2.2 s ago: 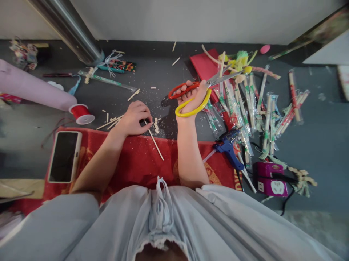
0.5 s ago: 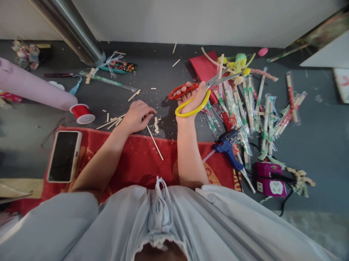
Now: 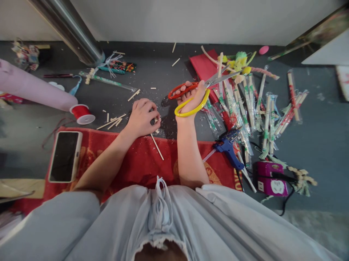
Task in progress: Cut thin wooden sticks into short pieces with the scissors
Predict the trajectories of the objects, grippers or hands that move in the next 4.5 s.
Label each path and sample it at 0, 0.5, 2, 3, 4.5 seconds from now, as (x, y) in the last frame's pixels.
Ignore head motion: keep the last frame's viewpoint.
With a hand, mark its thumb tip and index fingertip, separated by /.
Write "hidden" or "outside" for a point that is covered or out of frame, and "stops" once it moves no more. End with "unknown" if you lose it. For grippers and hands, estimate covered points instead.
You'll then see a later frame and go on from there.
scissors with red and yellow handles: (203, 87) (202, 86) hidden (151, 97) (151, 95)
short thin wooden stick: (220, 65) (219, 65) hidden (136, 81) (135, 79)
left hand: (159, 119)/(157, 120) (157, 113)/(155, 114) (127, 68)/(123, 65) (136, 81)/(138, 89) (137, 78)/(139, 85)

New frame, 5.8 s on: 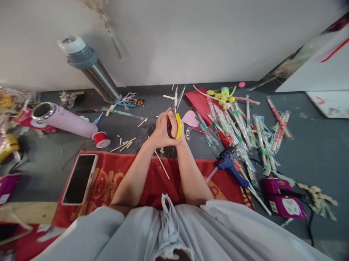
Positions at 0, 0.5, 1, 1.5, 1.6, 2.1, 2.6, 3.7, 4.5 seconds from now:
scissors with red and yellow handles: (176, 114) (172, 113) (169, 112) (161, 116) (158, 118) (157, 120) (157, 120) (177, 112) (175, 113)
short thin wooden stick: (170, 97) (163, 98) (160, 96) (148, 107) (146, 110) (145, 112) (145, 113) hidden (167, 97)
left hand: (181, 144)/(172, 109) (179, 143)/(168, 109) (175, 141)/(164, 107) (149, 114)/(143, 103) (148, 112)/(146, 108) (145, 113)/(147, 114) (146, 113)/(148, 115) (173, 134)/(168, 110) (180, 146)/(171, 110)
right hand: (168, 110)/(165, 121) (162, 114)/(162, 120) (160, 115)/(162, 119) (154, 123)/(161, 121) (152, 124)/(159, 123) (150, 128)/(157, 122) (150, 127)/(158, 125) unknown

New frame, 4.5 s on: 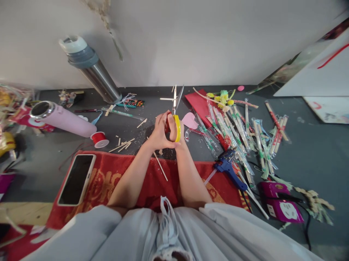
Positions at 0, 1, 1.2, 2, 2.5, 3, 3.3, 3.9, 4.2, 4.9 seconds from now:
scissors with red and yellow handles: (175, 115) (159, 121) (159, 122) (159, 122) (159, 122) (170, 116) (170, 115) (171, 115) (166, 117) (159, 122)
short thin wooden stick: (167, 99) (146, 112) (146, 113) (147, 114) (147, 114) (161, 103) (161, 103) (163, 102) (155, 107) (147, 115)
left hand: (179, 148)/(171, 112) (147, 114)/(148, 114) (146, 114)/(148, 116) (147, 115)/(150, 117) (147, 115)/(150, 117) (173, 141)/(169, 111) (178, 144)/(170, 112) (172, 139)/(164, 108) (150, 115)/(146, 103) (148, 116)/(149, 116)
right hand: (169, 114)/(166, 125) (152, 126)/(160, 123) (151, 126)/(160, 122) (151, 127)/(159, 123) (151, 126)/(158, 123) (162, 116)/(162, 123) (161, 116)/(161, 124) (164, 115)/(164, 123) (158, 119)/(165, 123) (152, 126)/(161, 121)

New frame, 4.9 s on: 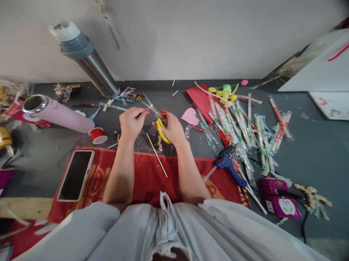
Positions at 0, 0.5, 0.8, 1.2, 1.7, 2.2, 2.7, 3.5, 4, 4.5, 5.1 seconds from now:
scissors with red and yellow handles: (159, 117) (159, 119) (158, 119) (158, 120) (171, 110) (172, 110) (173, 111) (160, 116) (159, 119) stops
short thin wooden stick: (146, 110) (145, 111) (146, 110) (145, 111) (161, 96) (163, 94) (164, 94) (148, 105) (147, 109) stops
left hand: (147, 111)/(148, 112) (150, 110)/(148, 113) (148, 110)/(148, 114) (145, 112)/(147, 114) (167, 126)/(165, 105) (180, 141)/(170, 107) (179, 140)/(171, 109) (147, 109)/(148, 106) (146, 110)/(148, 111) stops
right hand: (152, 122)/(160, 116) (151, 124)/(159, 118) (151, 124)/(158, 118) (151, 124)/(159, 123) (163, 110)/(164, 121) (164, 111)/(161, 120) (163, 111)/(161, 120) (152, 119)/(161, 119) (152, 122)/(160, 117) stops

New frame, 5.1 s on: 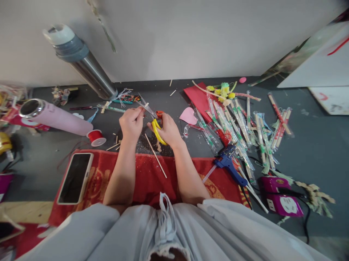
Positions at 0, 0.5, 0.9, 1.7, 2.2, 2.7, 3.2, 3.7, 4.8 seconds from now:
scissors with red and yellow handles: (154, 118) (156, 119) (157, 119) (166, 112) (169, 112) (168, 112) (159, 116) (156, 119) (156, 120)
short thin wooden stick: (143, 108) (144, 109) (144, 110) (156, 98) (158, 97) (158, 96) (145, 107) (143, 111) (143, 112)
left hand: (143, 110)/(146, 112) (144, 110)/(147, 112) (144, 112)/(147, 114) (164, 122)/(155, 100) (175, 138)/(167, 109) (172, 137)/(166, 109) (146, 110)/(144, 103) (144, 112)/(146, 112) (143, 113)/(145, 119)
right hand: (147, 124)/(156, 119) (148, 123)/(157, 119) (147, 123)/(156, 118) (158, 112)/(159, 120) (159, 112)/(159, 120) (158, 112)/(160, 121) (151, 118)/(160, 117) (149, 124)/(158, 119) (148, 124)/(157, 119)

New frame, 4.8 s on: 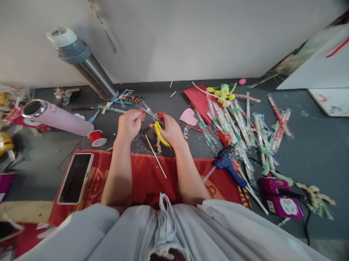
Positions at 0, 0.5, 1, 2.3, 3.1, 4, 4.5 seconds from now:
scissors with red and yellow handles: (156, 120) (167, 112) (167, 112) (156, 118) stops
short thin wooden stick: (143, 113) (157, 99) (157, 98) (143, 111) stops
left hand: (144, 114)/(145, 119) (157, 120)/(145, 97) (176, 139)/(169, 111) (146, 112)/(145, 108) (146, 111)/(150, 112) (148, 109)/(151, 111) (146, 110)/(150, 115)
right hand: (148, 125)/(157, 120) (159, 112)/(161, 122) (159, 112)/(158, 123) (150, 121)/(158, 119) (147, 125)/(157, 119) stops

